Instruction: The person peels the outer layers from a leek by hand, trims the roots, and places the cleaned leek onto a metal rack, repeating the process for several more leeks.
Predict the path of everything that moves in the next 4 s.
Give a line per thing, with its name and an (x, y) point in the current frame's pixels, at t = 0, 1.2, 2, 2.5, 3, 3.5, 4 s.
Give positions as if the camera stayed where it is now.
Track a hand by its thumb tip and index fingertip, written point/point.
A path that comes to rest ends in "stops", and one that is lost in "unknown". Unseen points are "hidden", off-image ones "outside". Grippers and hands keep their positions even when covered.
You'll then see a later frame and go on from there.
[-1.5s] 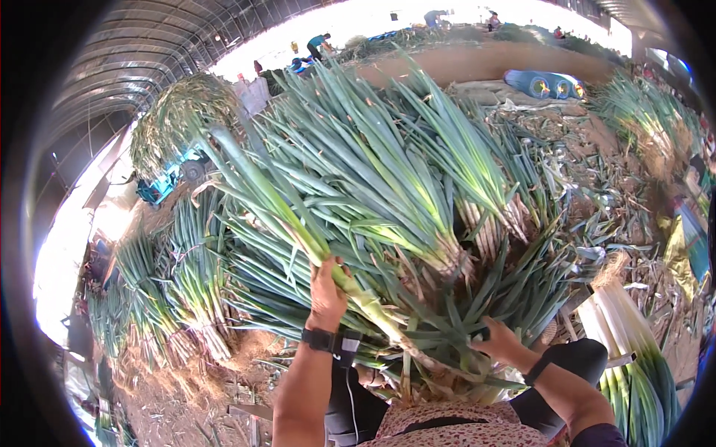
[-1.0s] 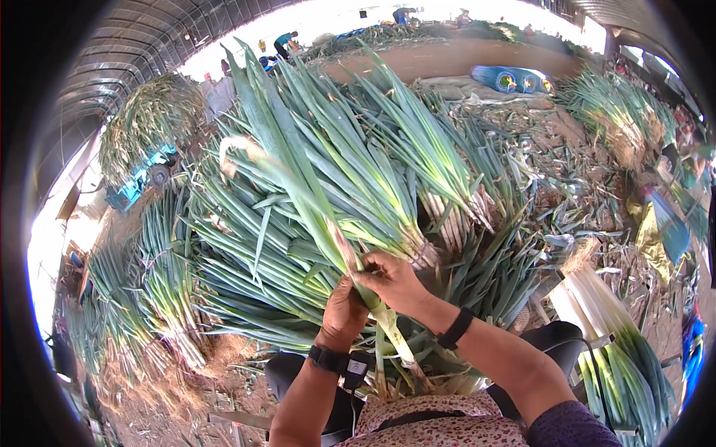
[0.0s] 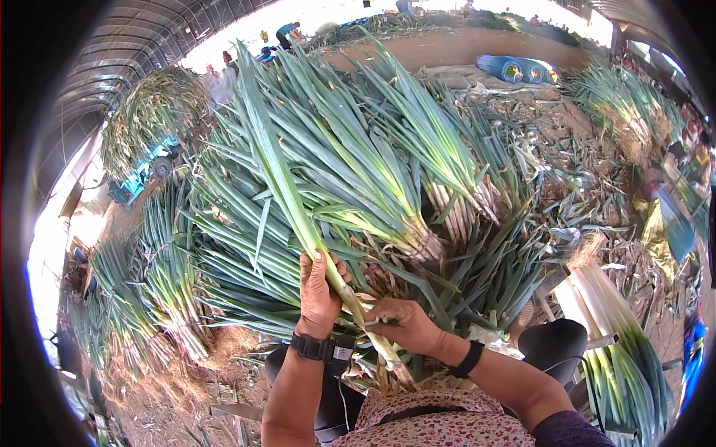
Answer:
leek: (308, 239) (284, 263) (187, 313) (208, 287) (240, 282) (261, 274) (273, 271)
left hand: (316, 251)/(322, 251) (270, 267)/(311, 255) (171, 292)/(182, 300) (202, 278)/(210, 276) (241, 284)/(251, 270) (273, 275)/(275, 272) (283, 279)/(291, 271)
right hand: (371, 331)/(368, 322) (379, 304)/(367, 304) (468, 362)/(467, 346) (350, 344)/(333, 326) (343, 338)/(346, 330) (352, 335)/(355, 328) (363, 336)/(365, 328)

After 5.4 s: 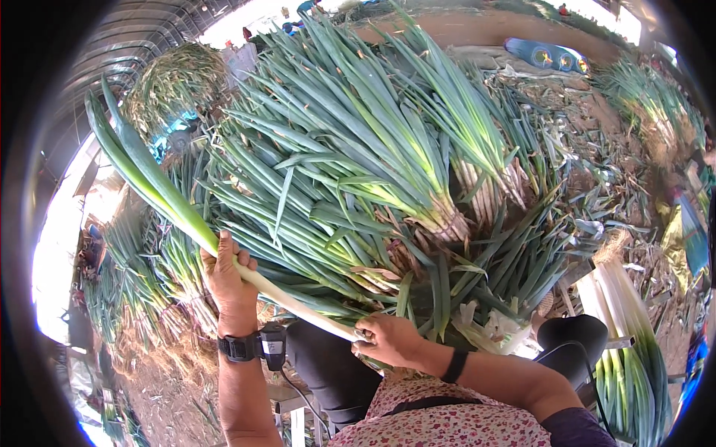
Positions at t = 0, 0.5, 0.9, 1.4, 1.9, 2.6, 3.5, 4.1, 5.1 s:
leek: (216, 248) (205, 257) (185, 268) (184, 263) (172, 258) (184, 259) (195, 265) (212, 267) outside
left hand: (223, 234)/(220, 242) (215, 250)/(212, 247) (185, 260)/(189, 250) (180, 258)/(184, 243) (159, 260)/(164, 235) (166, 244)/(170, 232) (169, 270)/(185, 253) (191, 277)/(202, 264) outside
right hand: (359, 346)/(360, 328) (358, 338)/(358, 340) (427, 374)/(428, 365) (339, 357)/(337, 351) (394, 348)/(400, 341) (341, 353)/(348, 348) (369, 351)/(373, 342) (381, 345)/(384, 328) (423, 251)/(431, 252)

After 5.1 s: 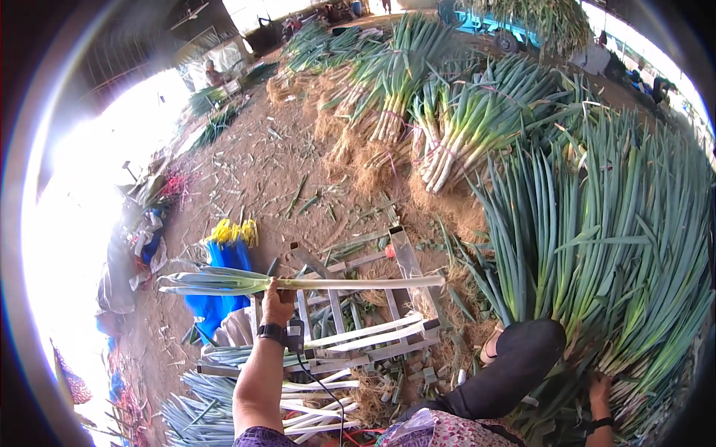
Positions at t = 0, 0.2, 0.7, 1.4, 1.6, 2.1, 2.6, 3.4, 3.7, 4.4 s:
leek: (285, 284) (284, 293) (287, 330) (311, 332) (310, 333) (328, 336) stops
leek: hidden hidden hidden hidden hidden hidden hidden (504, 312) (499, 318) (613, 360)
left hand: (271, 280)/(276, 278) (268, 292)/(271, 291) (267, 330)/(273, 333) (309, 342)/(295, 337) (313, 343)/(300, 341) (307, 341)/(306, 339) (297, 256)/(302, 254) (580, 251)/(581, 255) (598, 295)/(599, 298) (589, 389)/(581, 396)
right hand: (595, 371)/(593, 377) (588, 380)/(587, 381) (575, 395)/(575, 397) (568, 405)/(570, 404) (564, 405)/(566, 408) (562, 412)/(565, 410) (550, 409)/(554, 407) (516, 351)/(517, 350) (499, 359)/(512, 347) (584, 400)/(582, 391)

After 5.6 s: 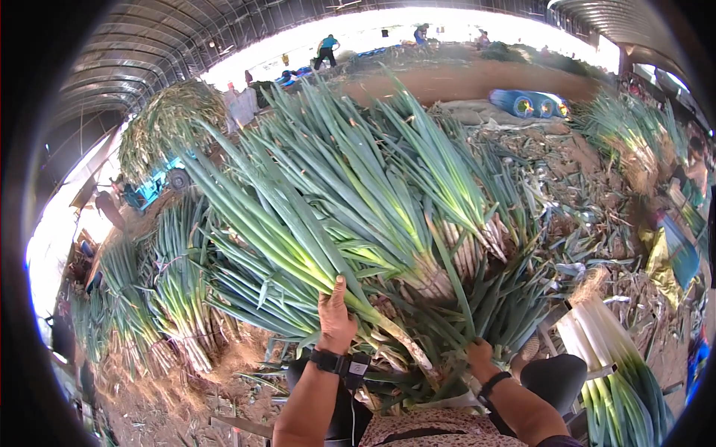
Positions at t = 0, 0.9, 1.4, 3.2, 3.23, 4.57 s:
leek: (339, 288) (324, 299) (345, 288) (334, 275) (332, 274) (364, 296)
left hand: (356, 297)/(341, 275) (349, 301)/(344, 296) (352, 300)/(361, 290) (336, 293)/(351, 289) (336, 293)/(350, 289) (196, 350)/(194, 341)
right hand: (465, 340)/(469, 337) (403, 361)/(400, 356) (378, 333)/(372, 320) (380, 343)/(383, 335) (380, 345)/(383, 337) (403, 351)/(407, 335)

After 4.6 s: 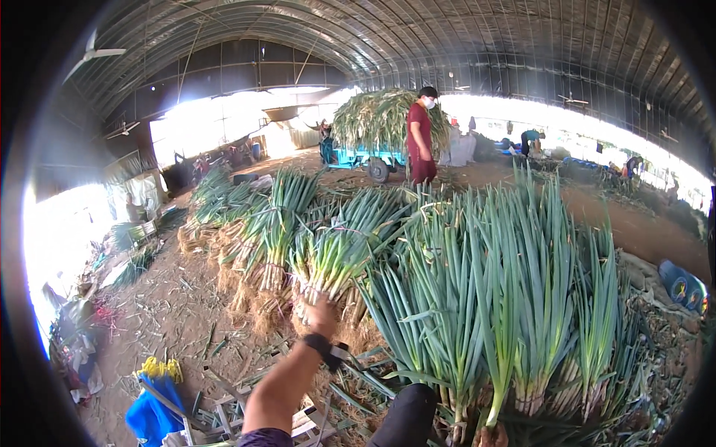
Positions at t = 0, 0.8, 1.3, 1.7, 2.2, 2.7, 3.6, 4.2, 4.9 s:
leek: (502, 374) (503, 390) (519, 346) (495, 323) (515, 350) (530, 359) (524, 332) (507, 328) (484, 320)
left hand: (343, 301)/(346, 294) (360, 317)/(358, 312) (517, 370)/(521, 372) (498, 332)/(500, 333) (516, 369)/(521, 364) (524, 366)/(533, 370) (521, 338)/(531, 341) (510, 331)/(510, 330) (496, 325)/(492, 325)
right hand: (488, 432)/(499, 424) (484, 432)/(495, 423) (518, 418)/(520, 414) outside (506, 404)/(511, 401) (524, 408)/(516, 410) (500, 423)/(509, 415) (491, 438)/(497, 437) (467, 417)/(471, 416)

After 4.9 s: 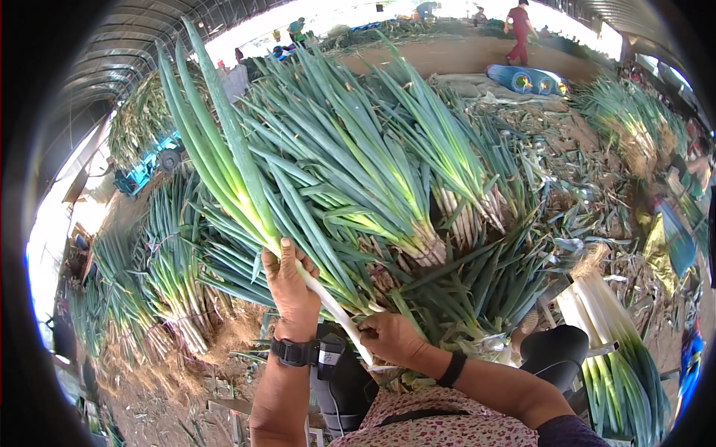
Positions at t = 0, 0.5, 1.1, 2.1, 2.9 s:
leek: (276, 244) (251, 246) (224, 250) (243, 258) (304, 255)
left hand: (284, 242)/(284, 244) (246, 242)/(258, 235) (232, 243)/(231, 247) (246, 247)/(242, 251) (320, 263)/(314, 247)
right hand: (361, 337)/(365, 331) (376, 343)/(380, 349) (338, 347)/(341, 331) (423, 392)/(425, 388) (351, 339)/(356, 313)

